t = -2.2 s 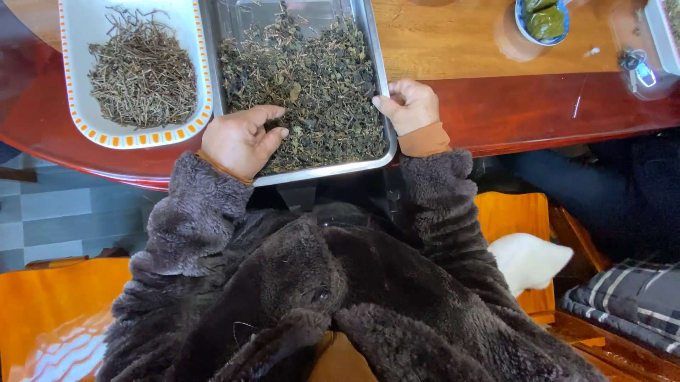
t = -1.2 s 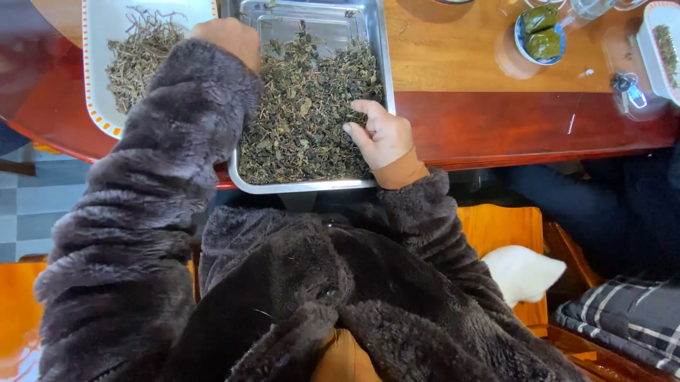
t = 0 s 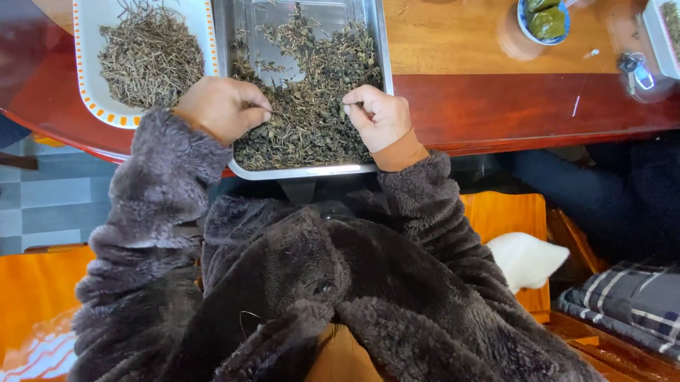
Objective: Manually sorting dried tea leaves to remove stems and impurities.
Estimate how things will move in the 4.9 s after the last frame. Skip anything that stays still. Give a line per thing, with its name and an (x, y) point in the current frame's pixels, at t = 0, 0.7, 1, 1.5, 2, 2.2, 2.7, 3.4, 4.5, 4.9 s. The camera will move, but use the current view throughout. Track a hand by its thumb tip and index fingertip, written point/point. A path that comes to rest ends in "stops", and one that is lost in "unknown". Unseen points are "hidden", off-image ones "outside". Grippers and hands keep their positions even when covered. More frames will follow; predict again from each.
left hand: (266, 114)/(268, 114) (271, 126)/(276, 121) (275, 120)/(282, 117) (285, 118)/(291, 110) (327, 109)/(326, 101) (297, 94)/(298, 94) (237, 93)/(238, 87) (256, 93)/(264, 87) (294, 106)/(297, 100) (300, 118)/(302, 112)
right hand: (348, 107)/(342, 102) (309, 121)/(306, 122) (320, 99)/(314, 104) (328, 103)/(323, 114) (320, 107)/(322, 124) (324, 101)/(324, 120) (311, 82)/(302, 89) (304, 88)/(312, 99) (336, 94)/(322, 93) (309, 105)/(306, 108)

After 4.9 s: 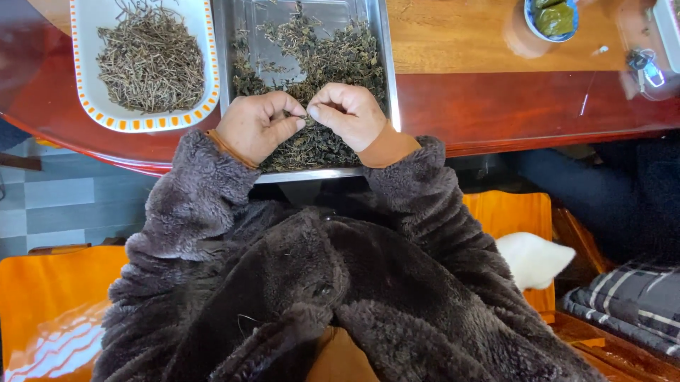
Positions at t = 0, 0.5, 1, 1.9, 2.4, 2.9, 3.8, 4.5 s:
small bunch of tea stems: hidden (347, 111) (350, 115) (354, 121) (353, 126) hidden hidden hidden
left hand: (301, 119)/(303, 113) (297, 119)/(300, 118) (301, 115)/(301, 116) (263, 105)/(269, 105) (292, 120)/(292, 120) (290, 106)/(294, 102) (291, 103)/(290, 110) (295, 109)/(296, 119)
right hand: (310, 106)/(306, 109) (338, 88)/(340, 90) (306, 119)/(305, 118) (348, 111)/(350, 103) (347, 115)/(344, 105) (331, 118)/(324, 111) (336, 103)/(341, 102) (312, 114)/(309, 118)

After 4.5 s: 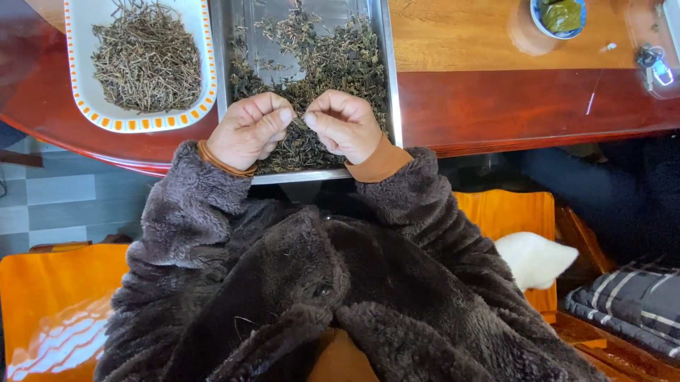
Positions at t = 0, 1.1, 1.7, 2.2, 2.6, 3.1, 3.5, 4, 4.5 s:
left hand: (291, 109)/(292, 118) (257, 61)/(253, 71) (255, 79)/(250, 73) (283, 87)/(290, 79) (305, 111)/(308, 116) (307, 111)/(315, 113) (274, 90)/(276, 89) (295, 109)/(298, 106) (299, 113)/(295, 113)
right hand: (308, 114)/(306, 118) (342, 100)/(343, 95) (343, 105)/(348, 97) (352, 91)/(342, 94) (352, 92)/(340, 91) (352, 92)/(341, 92) (348, 96)/(337, 96) stops

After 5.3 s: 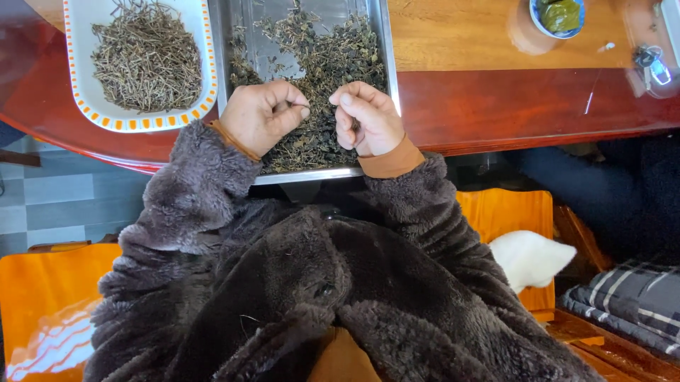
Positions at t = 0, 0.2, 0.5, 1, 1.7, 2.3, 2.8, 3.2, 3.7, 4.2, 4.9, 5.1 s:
small bunch of tea stems: (356, 124) (354, 123) (352, 122) (348, 119) (351, 125) (354, 116) (280, 94) (209, 72) (100, 38) hidden hidden hidden
left hand: (300, 109)/(304, 106) (305, 114)/(309, 111) (310, 122)/(315, 120) (300, 123)/(303, 120) (298, 117)/(299, 114) (275, 95)/(284, 106) (302, 89)/(312, 106) (285, 88)/(300, 93) outside/(86, 2) (164, 32)/(159, 18) (300, 108)/(267, 81) (305, 101)/(267, 67)
right hand: (344, 97)/(335, 95) (334, 106)/(328, 101) (314, 117)/(315, 112) (341, 89)/(341, 96) (344, 110)/(337, 100) (352, 86)/(338, 88) (298, 122)/(275, 116) (277, 193)/(261, 100) (392, 97)/(400, 74) (387, 115)/(402, 83) (387, 121)/(397, 90) (391, 123)/(398, 93)

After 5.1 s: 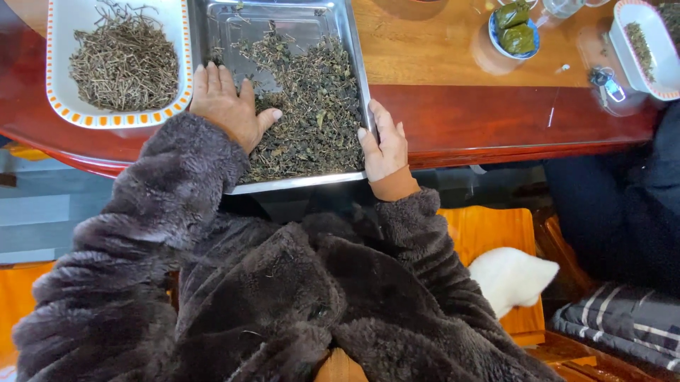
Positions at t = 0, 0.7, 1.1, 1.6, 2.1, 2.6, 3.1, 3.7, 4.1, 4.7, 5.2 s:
left hand: (282, 108)/(246, 78) (298, 100)/(284, 95) (279, 67)/(294, 62) (272, 110)/(276, 97) (274, 95)/(283, 82) (258, 96)/(277, 92) (257, 105)/(263, 100) (275, 113)/(278, 113) (270, 107)/(275, 107) (257, 94)/(262, 96) (273, 107)/(272, 107)
right hand: (364, 129)/(371, 102) (363, 127)/(371, 101) (362, 127)/(373, 100) (321, 96)/(309, 94) (301, 88)/(287, 81) (324, 101)/(304, 102) (311, 108)/(302, 107) (308, 119)/(305, 121) (298, 120)/(293, 119) (306, 105)/(305, 111) (325, 98)/(323, 84)

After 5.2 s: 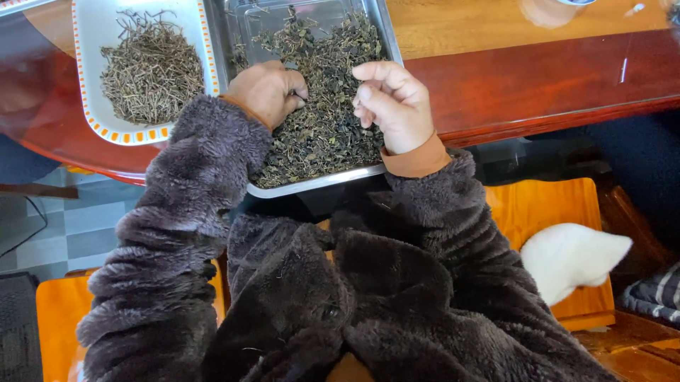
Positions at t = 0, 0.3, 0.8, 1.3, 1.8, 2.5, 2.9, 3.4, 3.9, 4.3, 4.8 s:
left hand: (303, 102)/(302, 103) (285, 75)/(283, 85) (292, 106)/(294, 88) (289, 92)/(282, 96) (298, 99)/(296, 102) (281, 102)/(281, 102) (274, 91)/(277, 77) (275, 82)/(276, 69) (279, 87)/(278, 74) stops
right hand: (360, 88)/(357, 73) (378, 83)/(379, 72) (379, 91)/(376, 82) (375, 88)/(370, 81) (362, 92)/(354, 93) (320, 92)/(332, 91) (339, 58)/(345, 70) (342, 62)/(348, 69) (341, 73)/(332, 64) (358, 69)/(349, 63) (349, 56)/(333, 57)

